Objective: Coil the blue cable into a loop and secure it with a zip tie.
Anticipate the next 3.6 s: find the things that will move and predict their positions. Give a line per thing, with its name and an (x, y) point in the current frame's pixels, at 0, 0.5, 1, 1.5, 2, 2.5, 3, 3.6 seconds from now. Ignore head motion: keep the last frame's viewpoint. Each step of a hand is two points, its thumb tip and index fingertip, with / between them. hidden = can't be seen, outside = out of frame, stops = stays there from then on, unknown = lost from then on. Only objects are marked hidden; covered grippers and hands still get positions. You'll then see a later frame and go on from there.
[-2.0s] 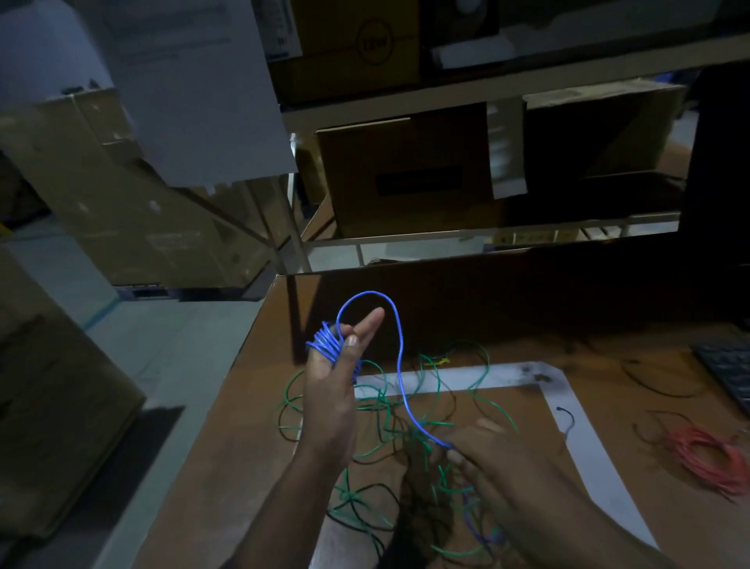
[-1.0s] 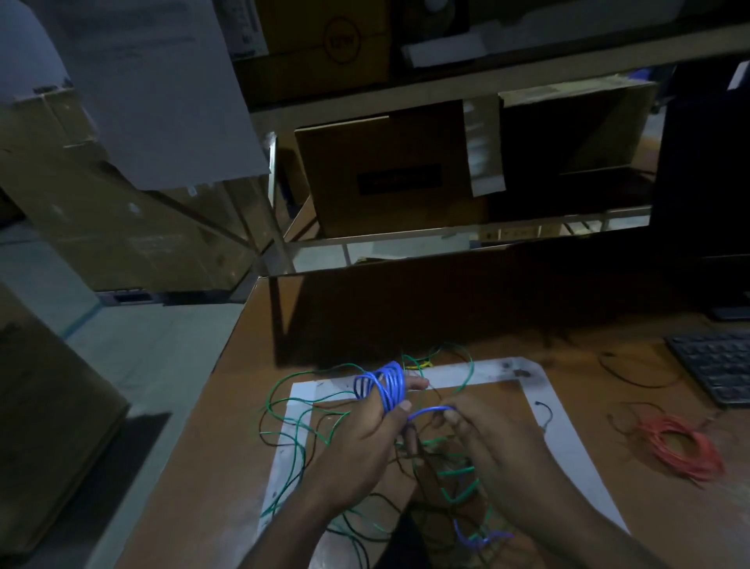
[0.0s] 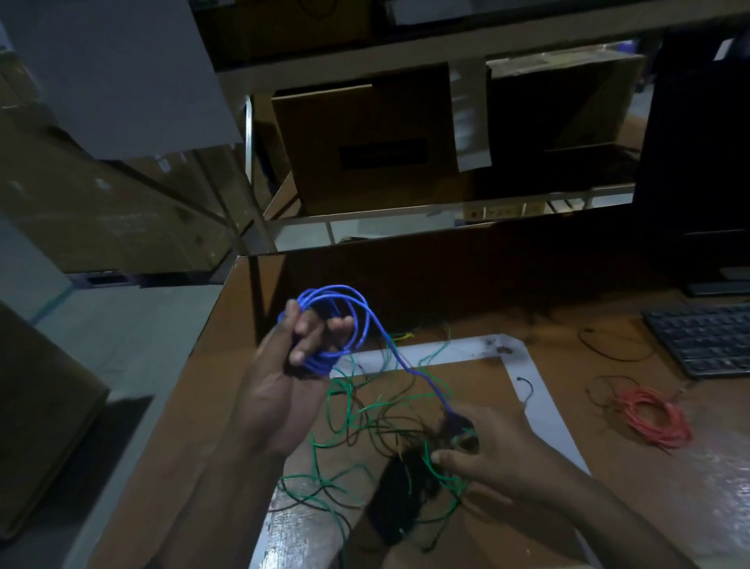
blue cable: (333, 326) (303, 306) (380, 323) (372, 283) (385, 311) (400, 312) (390, 316) (367, 321)
green cable: (369, 434) (368, 440) (395, 431) (388, 442) (382, 450) (379, 445) (381, 439) (360, 445)
left hand: (290, 304)/(304, 333) (267, 276)/(271, 299) (347, 294)/(352, 329) (328, 251)/(332, 285) (351, 283)/(357, 311) (362, 282)/(366, 314) (349, 287)/(351, 321) (333, 298)/(339, 326)
right hand: (429, 450)/(434, 429) (492, 420)/(474, 428) (455, 397)/(458, 376) (499, 419)/(482, 411) (459, 420)/(460, 364) (443, 399)/(443, 387) (441, 381)/(439, 375) (464, 413)/(452, 400)

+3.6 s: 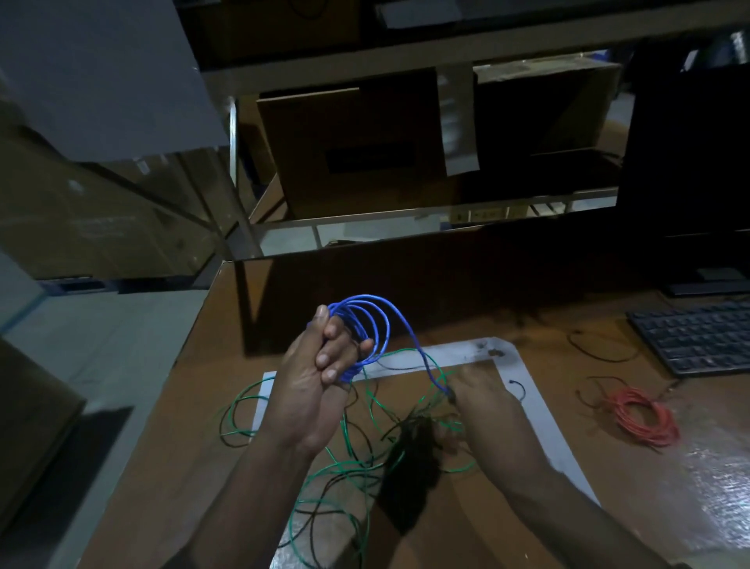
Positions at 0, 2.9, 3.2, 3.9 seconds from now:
blue cable: (361, 328) hidden (382, 369) (378, 352)

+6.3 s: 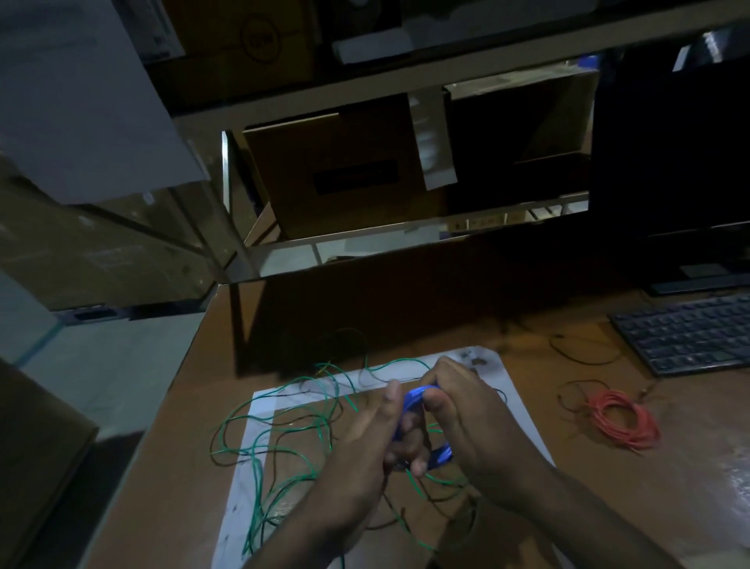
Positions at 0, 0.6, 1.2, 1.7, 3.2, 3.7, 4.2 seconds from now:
blue cable: (422, 420) (511, 433) (524, 398) (511, 394) (415, 405) (437, 417) (471, 445)
left hand: (396, 379)/(414, 437) (504, 391)/(480, 433) (499, 380)/(521, 415) (478, 361)/(515, 388) (382, 378)/(402, 423) (411, 413)/(434, 452) (444, 442)/(461, 479)
right hand: (426, 379)/(419, 401) (511, 375)/(507, 376) (513, 395)/(503, 370) (503, 392)/(493, 353) (442, 414)/(439, 378) (464, 419)/(454, 400) (480, 452)/(469, 444)

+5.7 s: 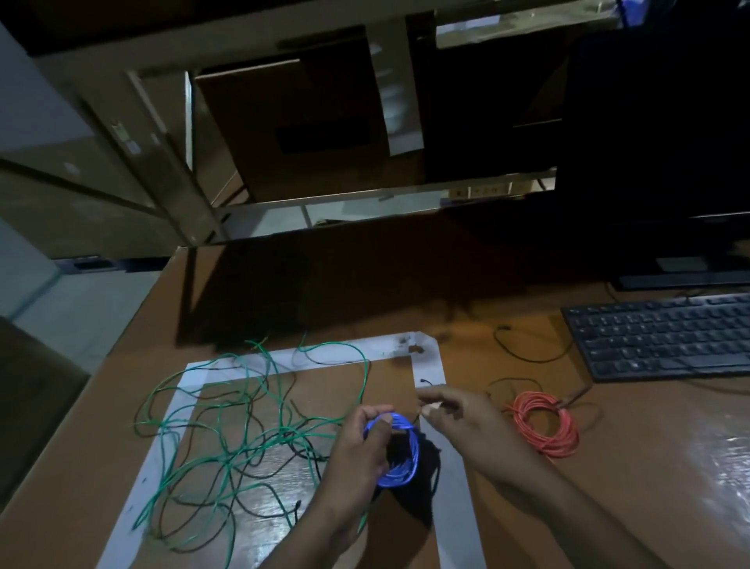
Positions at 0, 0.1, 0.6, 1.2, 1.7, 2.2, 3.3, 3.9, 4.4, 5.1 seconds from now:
blue cable: (394, 449) (393, 452) (390, 452) (385, 419) (390, 408) (397, 416) (393, 423) (406, 440) (413, 440) (412, 444)
black zip tie: (422, 405) (424, 405) (430, 391) (428, 415) (407, 440) (392, 406) (395, 418) (411, 406) (416, 408) (414, 413)
left hand: (389, 414)/(399, 410) (387, 414)/(398, 412) (382, 412)/(393, 408) (373, 382)/(384, 376) (366, 364)/(389, 369) (371, 384)/(381, 378) (385, 375)/(404, 375) (393, 383)/(410, 377) (400, 387)/(420, 384) (413, 393)/(430, 398)
right hand: (420, 404)/(412, 390) (429, 394)/(418, 377) (441, 387)/(436, 390) (440, 427)/(440, 421) (395, 457)/(405, 465) (401, 415)/(410, 417) (405, 425)/(401, 408) (423, 406)/(425, 390) (431, 403)/(433, 393) (428, 405)/(428, 396)

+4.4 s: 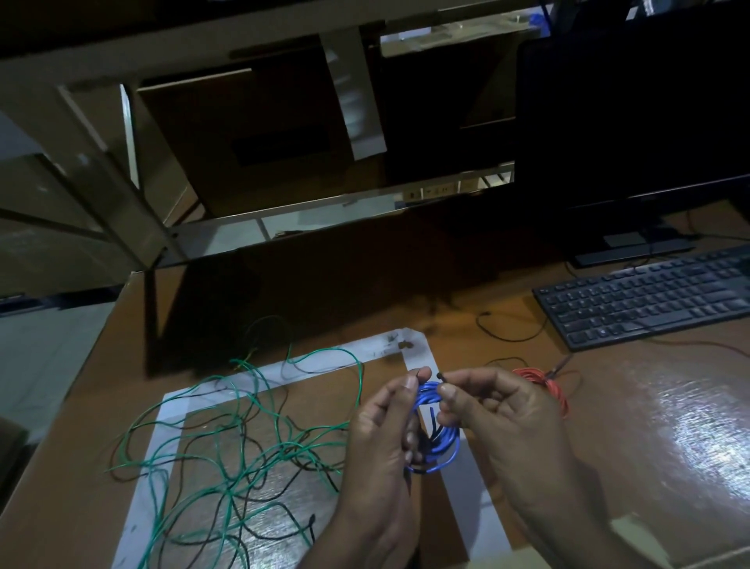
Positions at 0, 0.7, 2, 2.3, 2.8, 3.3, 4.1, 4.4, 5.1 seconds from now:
blue cable: (431, 427) (433, 430) (432, 433) (433, 434) (432, 438) (430, 446) (434, 437) (455, 429) (463, 392)
black zip tie: (436, 393) (437, 396) (437, 399) (437, 400) (434, 403) (432, 408) (444, 398) (473, 406) (447, 353)
left hand: (412, 378)/(429, 372) (427, 381)/(442, 384) (423, 385)/(439, 389) (425, 388)/(439, 391) (424, 387)/(441, 393) (425, 395)/(442, 394) (432, 395)/(440, 393) (481, 398)/(474, 392) (448, 361)/(446, 359)
right hand: (445, 387)/(446, 378) (445, 389)/(445, 380) (449, 394)/(446, 382) (445, 394)/(443, 383) (442, 395)/(443, 385) (434, 402)/(451, 397) (468, 371)/(458, 379) (482, 385)/(475, 394) (514, 446)/(516, 440)

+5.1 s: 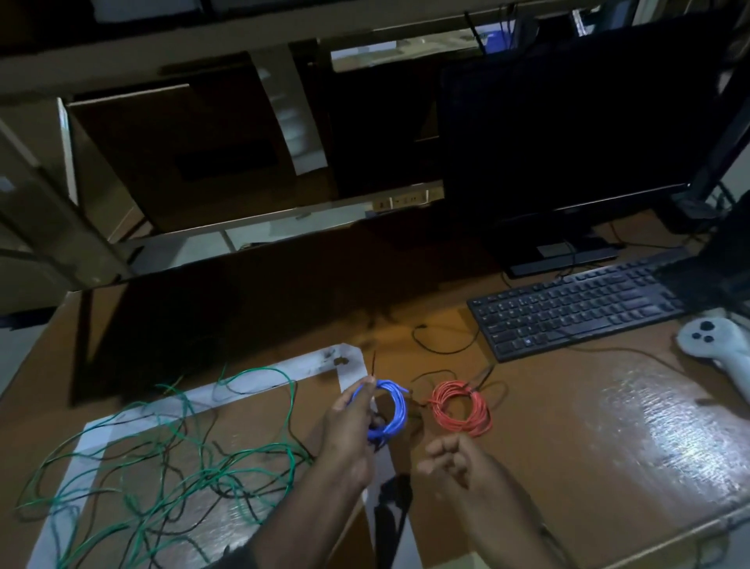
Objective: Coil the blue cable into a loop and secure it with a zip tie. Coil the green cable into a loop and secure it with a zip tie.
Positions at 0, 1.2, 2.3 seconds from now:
blue cable: (384, 409) (368, 370) (341, 395)
black zip tie: (374, 370) (348, 350) (321, 380)
coiled red cable: (459, 408) (432, 355) (384, 385)
left hand: (374, 378)/(375, 375) (351, 369)/(342, 367) (149, 559)/(143, 516)
right hand: (423, 464)/(426, 458) (424, 383)/(426, 365) (222, 564)/(209, 550)

